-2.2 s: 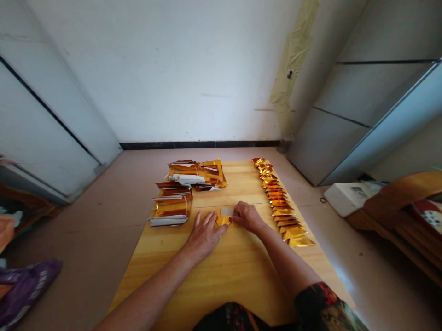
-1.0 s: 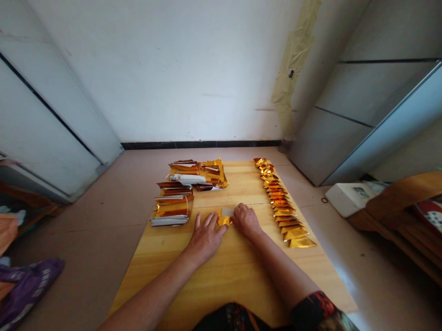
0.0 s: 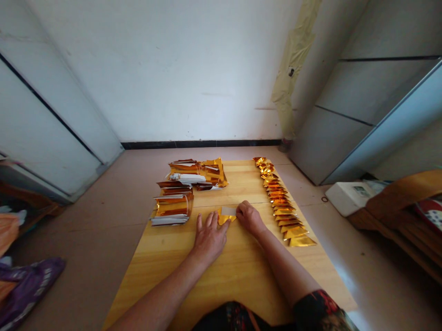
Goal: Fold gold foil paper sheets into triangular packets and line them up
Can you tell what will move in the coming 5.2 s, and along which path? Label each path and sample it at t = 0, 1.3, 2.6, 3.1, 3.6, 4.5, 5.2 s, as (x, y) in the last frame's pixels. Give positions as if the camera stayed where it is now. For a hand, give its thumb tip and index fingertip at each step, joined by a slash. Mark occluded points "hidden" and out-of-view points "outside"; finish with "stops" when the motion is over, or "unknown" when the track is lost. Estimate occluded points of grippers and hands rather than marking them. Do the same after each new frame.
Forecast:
left hand: (224, 232)/(230, 221) (222, 232)/(230, 222) (215, 224)/(221, 224) (221, 225)/(222, 224) stops
right hand: (239, 213)/(237, 215) (235, 217)/(229, 218) (234, 219)/(231, 222) (235, 227)/(228, 226) (233, 227)/(228, 223) (226, 226)/(229, 227) (228, 227)/(225, 226)

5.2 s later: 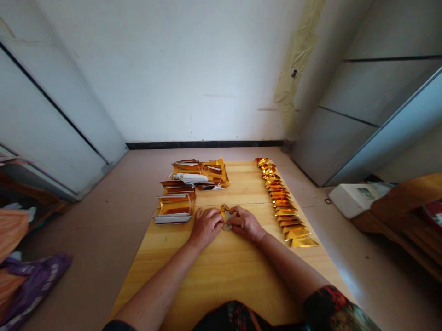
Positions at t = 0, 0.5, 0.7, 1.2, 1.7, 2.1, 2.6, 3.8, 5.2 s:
left hand: (221, 223)/(222, 223) (222, 227)/(222, 224) (222, 227)/(222, 224) (220, 227)/(223, 223) (220, 226)/(224, 224) (223, 227)/(223, 224) (223, 227)/(224, 224) (215, 224)/(228, 225) (214, 216)/(227, 218)
right hand: (230, 226)/(227, 225) (228, 224)/(228, 225) (228, 223)/(229, 223) (227, 222)/(230, 222) (227, 221)/(230, 222) (231, 221)/(231, 222) (236, 220)/(232, 219) (230, 222)/(229, 220) (231, 222)/(231, 217)

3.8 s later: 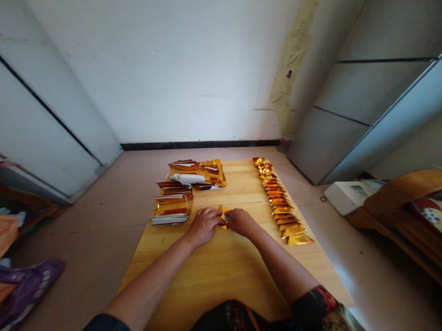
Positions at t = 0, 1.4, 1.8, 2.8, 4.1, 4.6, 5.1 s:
left hand: (212, 224)/(226, 224) (212, 216)/(224, 217) (223, 212)/(225, 215) (217, 225)/(222, 223) (221, 225)/(225, 220) (216, 219)/(222, 219) (216, 216)/(220, 216)
right hand: (227, 222)/(226, 219) (228, 222)/(228, 217) (232, 218)/(227, 213) (229, 226)/(232, 226) (229, 228)/(228, 226) (233, 219)/(233, 222) (238, 217)/(238, 218)

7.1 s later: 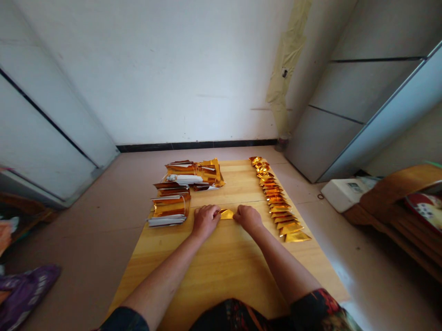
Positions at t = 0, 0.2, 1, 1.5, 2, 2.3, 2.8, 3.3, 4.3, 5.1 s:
gold foil paper sheet: (227, 213) (227, 214) (226, 215) (223, 216) (222, 216) (222, 215) (224, 216) (226, 216) (218, 217) (223, 215)
left hand: (219, 215)/(220, 212) (219, 216)/(220, 213) (219, 219)/(223, 215) (216, 219)/(223, 215) (212, 221)/(221, 214) (212, 220)/(222, 213) (213, 219)/(222, 214) (213, 219)/(222, 214) (210, 222)/(221, 213) (210, 224)/(222, 216)
right hand: (237, 215)/(238, 215) (238, 214)/(239, 214) (236, 212)/(234, 213) (230, 212)/(227, 214) (220, 218)/(227, 213) (224, 219)/(228, 213) (235, 218)/(233, 215) (243, 217)/(240, 214) (221, 219)/(221, 218) (226, 218)/(226, 216)

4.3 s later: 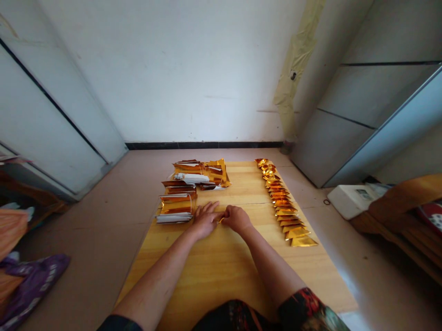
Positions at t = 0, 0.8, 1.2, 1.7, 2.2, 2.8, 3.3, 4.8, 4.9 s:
gold foil paper sheet: (222, 217) (227, 216) (229, 216) (226, 217) (226, 219) (228, 216) (232, 214) (237, 212) (237, 211)
left hand: (214, 222)/(225, 214) (215, 223)/(227, 217) (218, 225)/(229, 219) (216, 226)/(226, 221) (216, 226)/(225, 222) (220, 226)/(230, 222) (230, 226)/(239, 218) (230, 215)/(238, 211) (229, 214)/(237, 209)
right hand: (225, 219)/(226, 218) (231, 218)/(231, 216) (239, 217)/(235, 215) (231, 216)/(230, 215) (227, 218)/(229, 213) (236, 212)/(232, 208) (237, 211)/(235, 208) (245, 211)/(243, 206) (243, 209)/(243, 202)

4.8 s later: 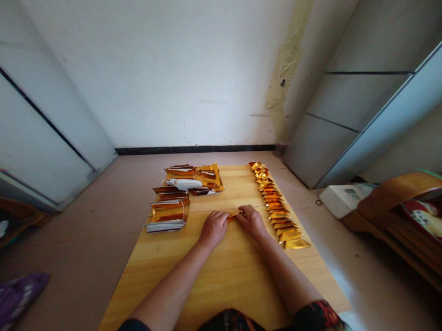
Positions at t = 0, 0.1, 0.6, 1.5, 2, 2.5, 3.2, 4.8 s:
gold foil paper sheet: (232, 216) (232, 216) (226, 209) (223, 215) (223, 215) (226, 214) (224, 212) (226, 215)
left hand: (224, 220)/(232, 215) (223, 219)/(232, 214) (222, 216)/(226, 204) (218, 215)/(221, 205) (217, 216)/(220, 203) (221, 216)/(223, 219) (219, 213)/(220, 219) unknown
right hand: (239, 215)/(238, 210) (238, 214)/(237, 206) (228, 213)/(229, 203) (228, 212)/(227, 216) (228, 211)/(227, 215) (230, 210)/(228, 213) (227, 218)/(226, 214) (235, 211)/(230, 212)

